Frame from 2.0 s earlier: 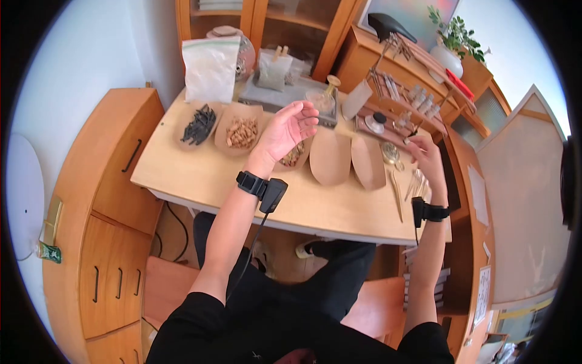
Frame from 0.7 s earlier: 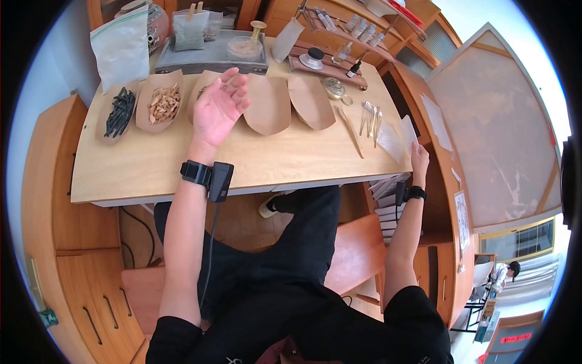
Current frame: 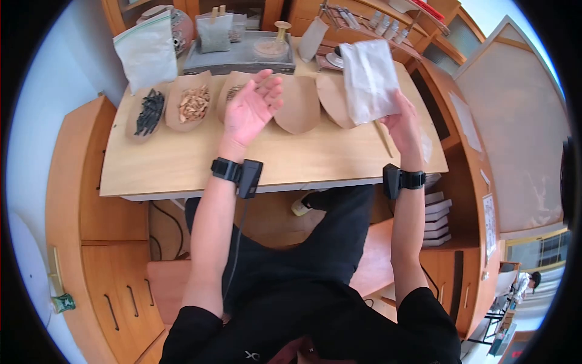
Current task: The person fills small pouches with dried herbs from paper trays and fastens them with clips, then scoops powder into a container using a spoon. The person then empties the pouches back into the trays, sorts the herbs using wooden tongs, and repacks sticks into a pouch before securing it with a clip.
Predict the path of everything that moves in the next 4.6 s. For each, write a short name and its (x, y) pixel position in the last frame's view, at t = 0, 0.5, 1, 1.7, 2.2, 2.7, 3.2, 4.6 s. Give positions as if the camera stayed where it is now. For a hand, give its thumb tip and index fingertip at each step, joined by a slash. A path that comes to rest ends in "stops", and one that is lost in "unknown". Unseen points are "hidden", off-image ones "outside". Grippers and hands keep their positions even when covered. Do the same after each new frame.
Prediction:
translucent white mesh pouch: (370, 80) (286, 78) (289, 85) (277, 74) (281, 81) (290, 76) (279, 76) (244, 90)
left hand: (247, 83)/(269, 72) (248, 82)/(274, 68) (271, 94)/(286, 82) (272, 92)/(284, 80) (282, 101)/(291, 85) (282, 102)/(299, 100) (260, 85)/(294, 82) (213, 84)/(253, 64)
right hand: (399, 92)/(385, 88) (318, 76)/(305, 80) (316, 77)/(307, 82) (275, 111)/(278, 74) (293, 94)/(292, 71) (313, 71)/(314, 64) (305, 69)/(304, 62) (276, 115)/(279, 95)

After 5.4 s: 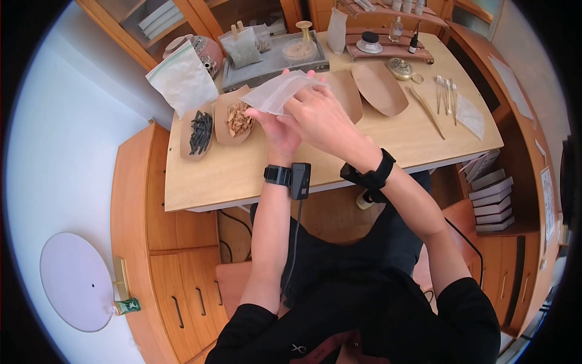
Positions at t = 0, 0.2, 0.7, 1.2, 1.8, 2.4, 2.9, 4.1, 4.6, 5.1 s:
translucent white mesh pouch: (280, 94) (282, 92) (275, 91) (234, 101) (231, 106) (229, 108) (233, 103) (238, 103) stops
brown paper tray for mixed dried herbs: (284, 106) (284, 106) (284, 106) (284, 106) (289, 112) (314, 143) (313, 143) (321, 139) (323, 138) (326, 133)
left hand: (243, 114)/(289, 69) (246, 114)/(291, 71) (243, 104)/(277, 68) (201, 121)/(224, 80) (196, 123)/(222, 83) (202, 123)/(223, 85) (198, 122)/(227, 84) (206, 118)/(233, 83) stops
right hand: (287, 117)/(286, 106) (286, 121)/(286, 108) (286, 129)/(283, 115) (318, 143)/(313, 129) (303, 150)/(303, 137) (339, 177)/(346, 146) (330, 172)/(342, 141) (330, 165)/(349, 128) (333, 168)/(344, 132) (338, 159)/(352, 126)

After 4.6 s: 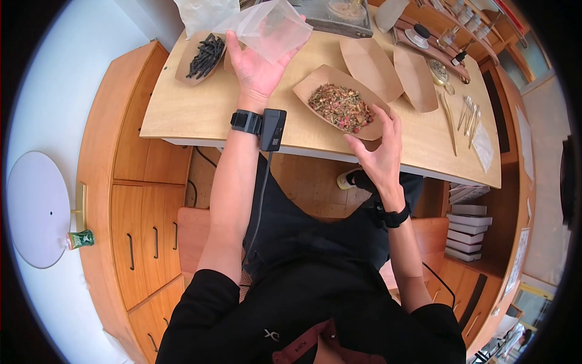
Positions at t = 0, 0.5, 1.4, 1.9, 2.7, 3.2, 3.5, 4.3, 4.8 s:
translucent white mesh pouch: (271, 30) (272, 29) (268, 27) (275, 29) (295, 32) (298, 35) (300, 38) (309, 40) (310, 40)
brown paper tray for mixed dried herbs: (342, 104) (346, 100) (341, 44) (344, 40) (353, 34) (358, 36) (362, 39) (366, 37) (370, 34)
left hand: (228, 32)/(273, 8) (227, 32)/(269, 11) (234, 26)/(277, 12) (243, 22)/(288, 12) (266, 22)/(304, 19) (273, 25)/(308, 22) (275, 25)/(313, 24) (284, 27)/(316, 28) (285, 27)/(318, 29)
right hand: (349, 138)/(376, 106) (359, 131)/(385, 104) (368, 71)/(393, 47) (365, 67)/(395, 39) (377, 52)/(399, 21) (381, 54)/(405, 19) (384, 57)/(405, 21) (387, 55)/(412, 16) (388, 49)/(408, 9)

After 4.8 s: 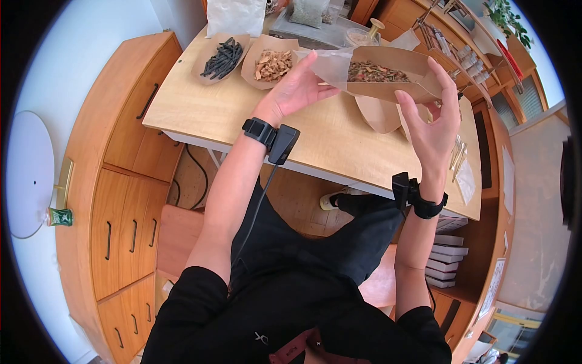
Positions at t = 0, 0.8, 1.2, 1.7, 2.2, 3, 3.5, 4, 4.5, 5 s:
translucent white mesh pouch: (331, 66) (332, 65) (332, 66) (332, 66) (332, 66) (337, 70) (340, 72) (343, 73) stops
brown paper tray for mixed dried herbs: (389, 74) (393, 71) (395, 70) (394, 67) (394, 67) (394, 66) (398, 64) (399, 61) (393, 57) (390, 56)
right hand: (403, 90)/(427, 59) (400, 92)/(430, 58) (400, 94)/(432, 59) (401, 95)/(432, 57) (403, 94)/(429, 57) (403, 95)/(424, 53) (410, 96)/(436, 53) (414, 91)/(441, 52) (404, 91)/(415, 42) (406, 90)/(410, 39)

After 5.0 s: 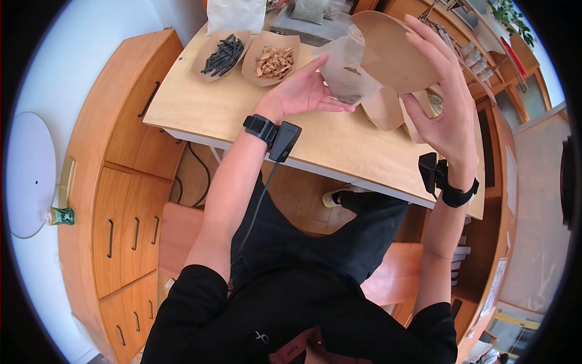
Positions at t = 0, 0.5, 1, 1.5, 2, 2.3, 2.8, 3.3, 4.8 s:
translucent white mesh pouch: (346, 70) (347, 67) (329, 45) (312, 33) (187, 17) (213, 43) (345, 44) (354, 45) (340, 50)
brown paper tray for mixed dried herbs: (393, 52) (411, 43) (420, 79) (379, 97) (379, 97) (379, 97) (379, 97) (379, 97) hidden
left hand: (324, 55)/(350, 76) (326, 55)/(350, 76) (303, 40)/(337, 52) (285, 33)/(328, 41) (157, 34)/(214, 16) (176, 55)/(235, 40) (319, 42)/(356, 53) (323, 47)/(350, 55) (342, 62)/(347, 49)
right hand: (409, 87)/(413, 34) (418, 77)/(438, 31) (426, 98)/(451, 94) (369, 135)/(394, 111) (215, 206)/(211, 175) (339, 171)/(359, 149) (393, 122)/(416, 98) (381, 50)/(382, 50) (381, 53)/(380, 66)

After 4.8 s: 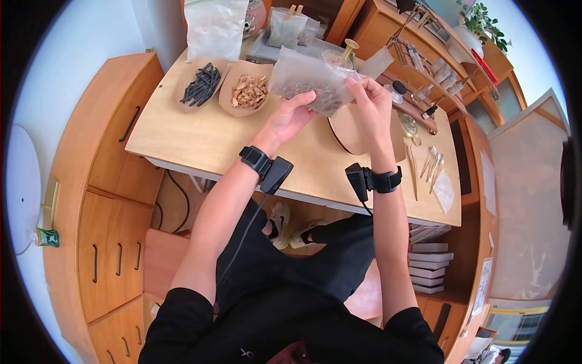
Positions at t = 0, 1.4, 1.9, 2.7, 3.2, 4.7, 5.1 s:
small wooden clip: hidden hidden hidden (415, 29) (337, 62) (340, 86) (343, 86)
left hand: (312, 93)/(318, 79) (310, 90)/(312, 90) (304, 87)/(308, 85) (299, 79)/(306, 81) (303, 79)/(310, 78) stops
right hand: (350, 81)/(349, 94) (421, 43)/(423, 46) (411, 17)/(413, 23) (407, 27)/(401, 39) (331, 76)/(345, 78) (349, 94)/(364, 99) (353, 92)/(368, 98)

